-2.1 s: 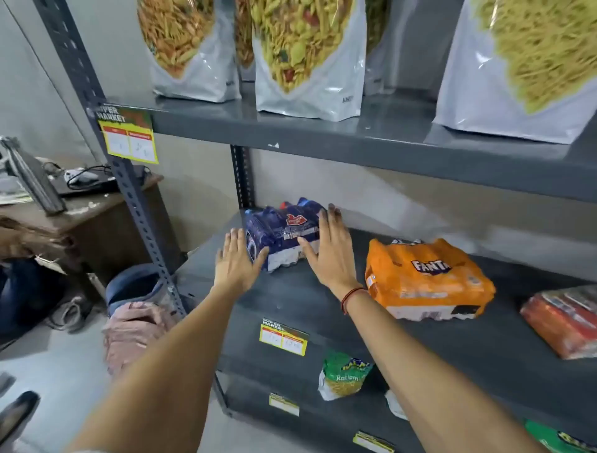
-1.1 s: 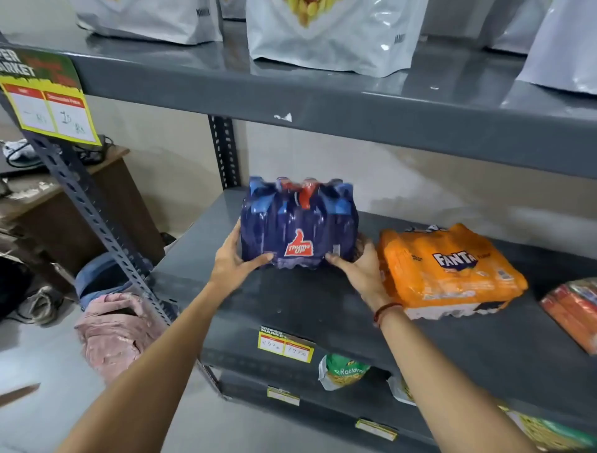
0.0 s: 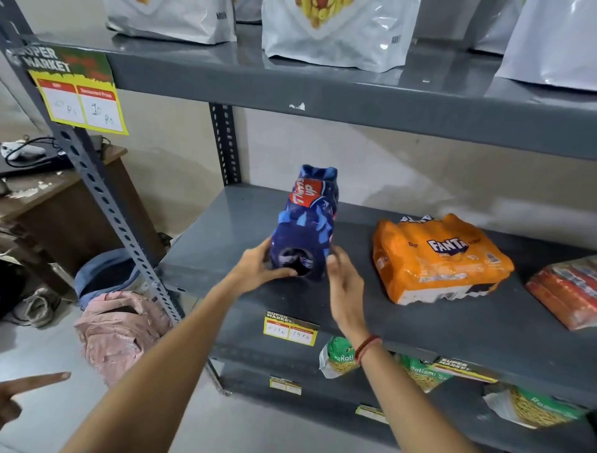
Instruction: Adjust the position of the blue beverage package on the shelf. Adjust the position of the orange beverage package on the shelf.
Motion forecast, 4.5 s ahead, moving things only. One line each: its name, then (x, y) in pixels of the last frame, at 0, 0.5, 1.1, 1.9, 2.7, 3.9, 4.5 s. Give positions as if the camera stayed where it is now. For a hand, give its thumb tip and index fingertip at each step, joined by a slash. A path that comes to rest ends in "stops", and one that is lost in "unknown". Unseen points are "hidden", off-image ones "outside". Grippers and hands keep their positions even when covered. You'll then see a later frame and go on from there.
blue Thums Up bottle pack: (306, 222) (307, 221) (301, 215) (274, 234) (259, 248) stops
orange Fanta bottle pack: (440, 258) (440, 258) (440, 258) (440, 258) (440, 258) (435, 259) (461, 256)
left hand: (296, 274)/(286, 239) (276, 241)/(256, 224) (265, 220)/(255, 214) (235, 245)/(223, 232) (219, 262)/(211, 247) (421, 235)/(382, 239) (438, 265)/(400, 227)
right hand: (328, 256)/(324, 246) (335, 236)/(363, 226) (320, 239)/(342, 231) (298, 268)/(321, 254) (285, 287)/(308, 266) (470, 231)/(482, 249) (495, 281)/(504, 266)

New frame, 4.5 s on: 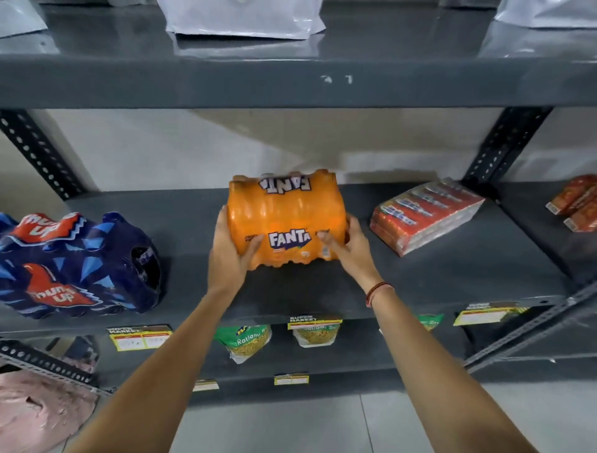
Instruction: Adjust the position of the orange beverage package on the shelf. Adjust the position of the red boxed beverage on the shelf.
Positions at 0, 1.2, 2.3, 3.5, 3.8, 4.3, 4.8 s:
orange Fanta bottle pack: (285, 219) (295, 219) (284, 234) (268, 257) stops
red Maaza juice carton multipack: (426, 216) (426, 216) (426, 216) (426, 216) (426, 216) (409, 216) (408, 216)
left hand: (263, 233)/(225, 205) (273, 270)/(272, 246) (248, 249)/(231, 237) (225, 283)/(204, 272) (327, 307)/(326, 301) (414, 220)/(388, 216) (420, 217)/(393, 204)
right hand: (318, 233)/(334, 217) (304, 247)/(307, 234) (317, 248)/(340, 232) (306, 276)/(328, 254) (366, 259)/(376, 247) (456, 206)/(469, 204) (458, 207)/(472, 208)

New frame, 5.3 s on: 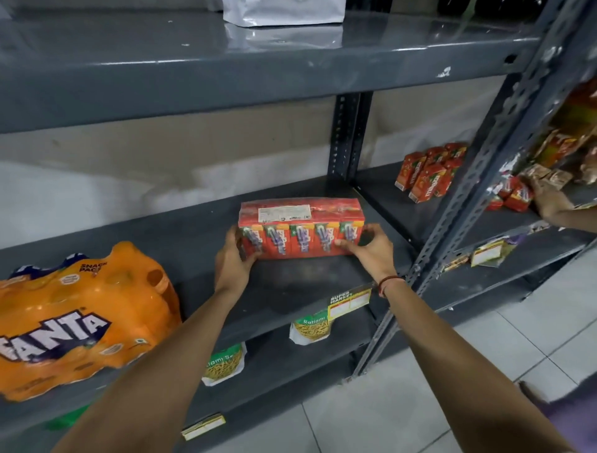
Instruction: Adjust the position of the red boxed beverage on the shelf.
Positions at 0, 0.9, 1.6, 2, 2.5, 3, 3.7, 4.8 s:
red Maaza juice carton multipack: (300, 228) (315, 231) (298, 225) (297, 226) (299, 243) (303, 256) (323, 252) (338, 247)
left hand: (263, 250)/(242, 224) (320, 286)/(305, 239) (292, 262)/(259, 239) (264, 257)/(251, 237) (264, 274)/(248, 260) (262, 294)/(246, 280) (285, 291)/(269, 276) (278, 294)/(268, 279)
right hand: (336, 240)/(356, 230) (338, 263)/(333, 264) (324, 193)/(352, 188) (319, 203)/(341, 200) (333, 229)/(345, 227) (340, 246)/(357, 241) (366, 240)/(378, 238) (359, 274)/(364, 268)

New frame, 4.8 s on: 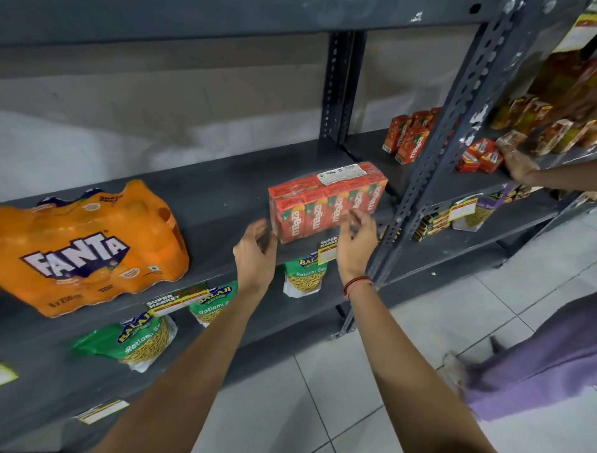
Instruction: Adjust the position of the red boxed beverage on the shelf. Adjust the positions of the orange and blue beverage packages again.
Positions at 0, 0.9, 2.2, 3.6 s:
orange Fanta bottle pack: (89, 248) (98, 247) (141, 235) (122, 239)
left hand: (274, 232)/(265, 220) (63, 292)/(37, 284) (89, 286)/(69, 274) outside
right hand: (345, 216)/(350, 211) (144, 263)/(171, 239) (186, 250)/(210, 229) outside

